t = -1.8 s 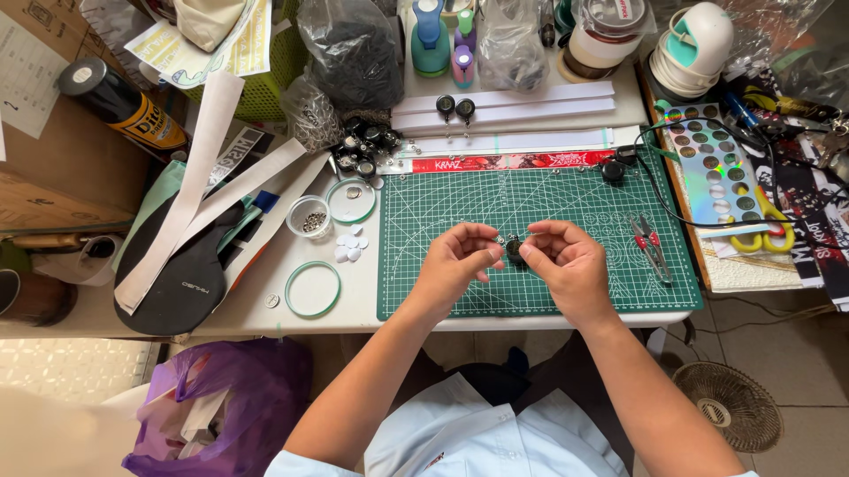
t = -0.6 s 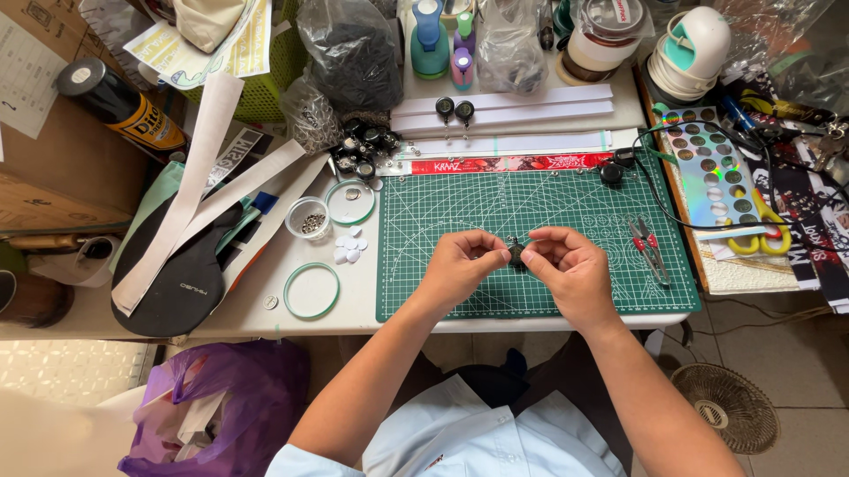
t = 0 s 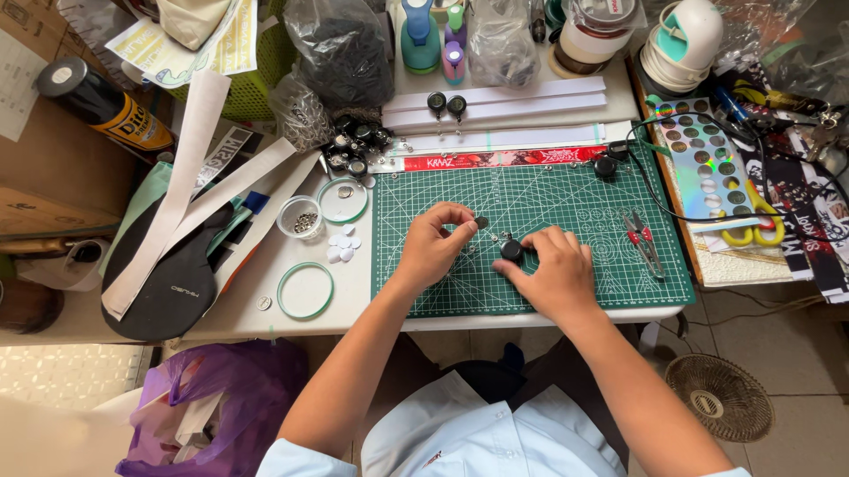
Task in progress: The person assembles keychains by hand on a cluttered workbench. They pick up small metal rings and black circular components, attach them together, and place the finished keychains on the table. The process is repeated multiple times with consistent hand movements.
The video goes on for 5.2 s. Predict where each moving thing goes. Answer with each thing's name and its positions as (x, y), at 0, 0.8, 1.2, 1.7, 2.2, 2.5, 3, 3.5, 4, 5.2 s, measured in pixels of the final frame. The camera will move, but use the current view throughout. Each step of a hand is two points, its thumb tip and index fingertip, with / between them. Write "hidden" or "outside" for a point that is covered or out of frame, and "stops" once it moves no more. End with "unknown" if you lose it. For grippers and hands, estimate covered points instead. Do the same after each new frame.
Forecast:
black badge reel: (511, 249) (498, 293) (487, 317) (511, 427) outside outside outside outside outside outside
small dark round sticker: (480, 223) (482, 288) (483, 314) (456, 416) outside outside outside outside outside outside
left hand: (473, 228)/(472, 230) (475, 285)/(477, 287) (476, 310)/(481, 307) (440, 414)/(448, 414) outside outside outside outside outside outside
right hand: (503, 266)/(525, 247) (499, 289)/(478, 266) (494, 318)/(477, 293) (518, 451)/(507, 401) outside outside outside outside outside outside

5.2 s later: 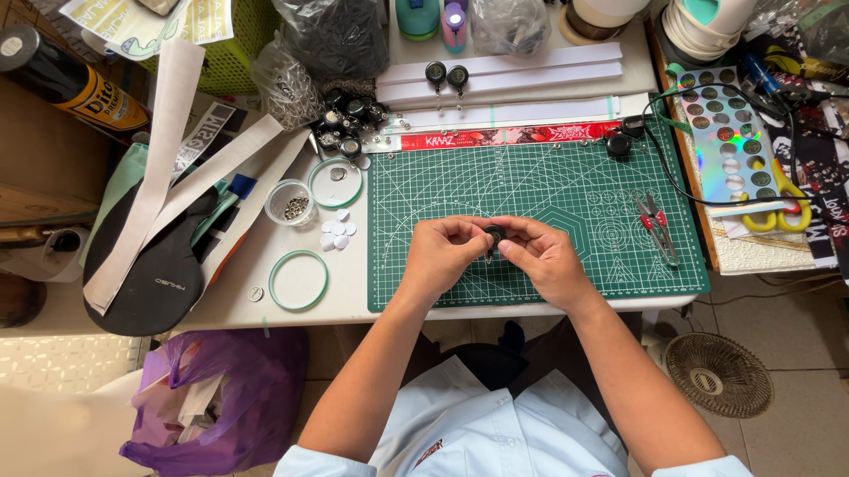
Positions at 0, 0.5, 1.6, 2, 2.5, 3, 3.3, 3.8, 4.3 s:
black badge reel: (494, 237) (494, 255) (442, 185) (451, 219) (417, 102) (458, 161) (462, 176) (465, 175) (471, 164)
small dark round sticker: (494, 237) (494, 256) (440, 182) (449, 215) (414, 93) (457, 158) (461, 175) hidden hidden
left hand: (485, 235)/(484, 239) (488, 253)/(487, 256) (429, 181)/(429, 186) (440, 213)/(440, 218) (380, 43)/(382, 61) (446, 148)/(455, 154) (457, 164)/(463, 169) (454, 165)/(464, 169) (458, 161)/(467, 162)
right hand: (500, 244)/(488, 219) (502, 261)/(490, 236) (440, 187)/(430, 166) (451, 219)/(443, 196) (429, 100)/(424, 79) (457, 156)/(453, 141) (464, 161)/(454, 154) (470, 168)/(465, 163) (476, 156)/(470, 152)

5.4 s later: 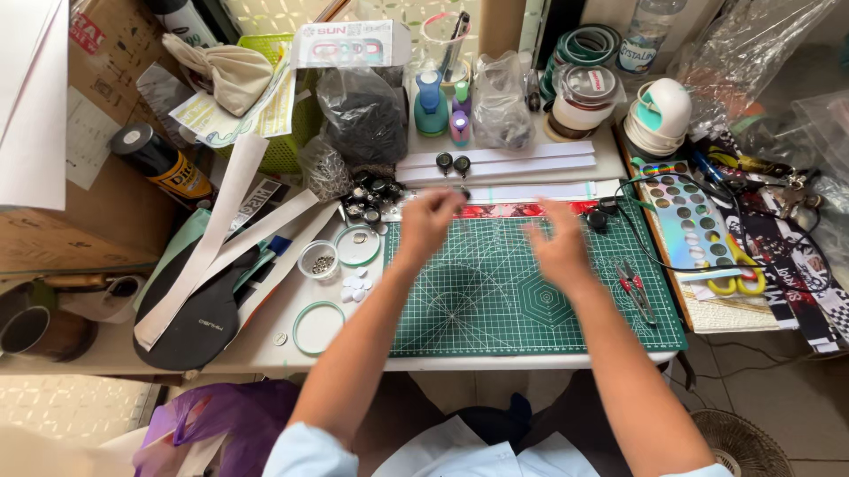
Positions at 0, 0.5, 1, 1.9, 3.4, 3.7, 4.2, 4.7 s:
black badge reel: (460, 195) (430, 163) stops
black badge reel: (597, 220) (593, 220) (576, 216) (494, 260) stops
left hand: (467, 195)/(467, 190) (435, 149)/(423, 151) (382, 141)/(376, 147) (390, 228)/(389, 232) (415, 234)/(411, 234) (424, 237)/(415, 238) (429, 243)/(431, 238) (354, 266)/(360, 264)
right hand: (524, 224)/(534, 197) (577, 222)/(597, 206) (568, 218)/(579, 207) (497, 272)/(489, 245) stops

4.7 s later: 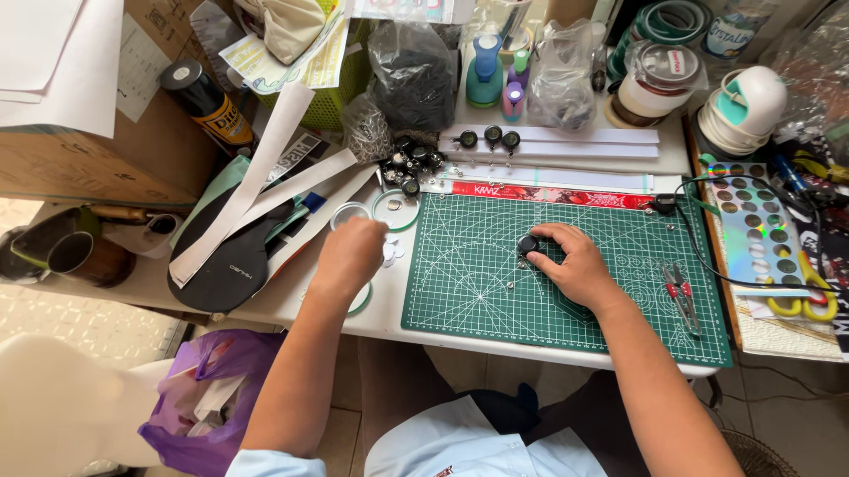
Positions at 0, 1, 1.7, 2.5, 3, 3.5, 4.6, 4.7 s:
small dark round sticker: hidden hidden (531, 273) (564, 235) (560, 239) (553, 238) (531, 239) (539, 241)
left hand: (374, 241)/(381, 239) (410, 191)/(413, 196) (530, 278)/(525, 287) (387, 196)/(385, 197) (389, 209)/(392, 202) (387, 203)/(385, 197) (394, 207)/(399, 204) (394, 209)/(396, 205)
right hand: (530, 258)/(532, 233) (533, 245)/(538, 217) (550, 273)/(539, 273) (551, 235)/(550, 226) (546, 238)/(543, 233) (542, 238)/(539, 234) (542, 242)/(539, 237) (551, 244)/(547, 238)

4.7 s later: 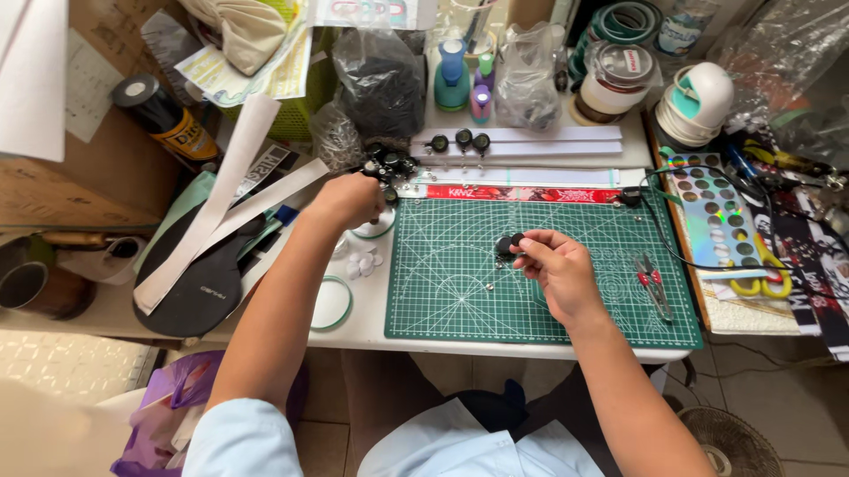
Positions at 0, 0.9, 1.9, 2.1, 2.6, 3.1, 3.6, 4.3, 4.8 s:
small dark round sticker: (516, 240) (512, 218) stops
left hand: (371, 217)/(373, 212) (504, 225)/(510, 224) (501, 226)/(507, 228) (500, 228)/(508, 229) (503, 226)/(509, 230) stops
right hand: (528, 242)/(524, 236) (517, 226)/(518, 214) (510, 232)/(507, 223) stops

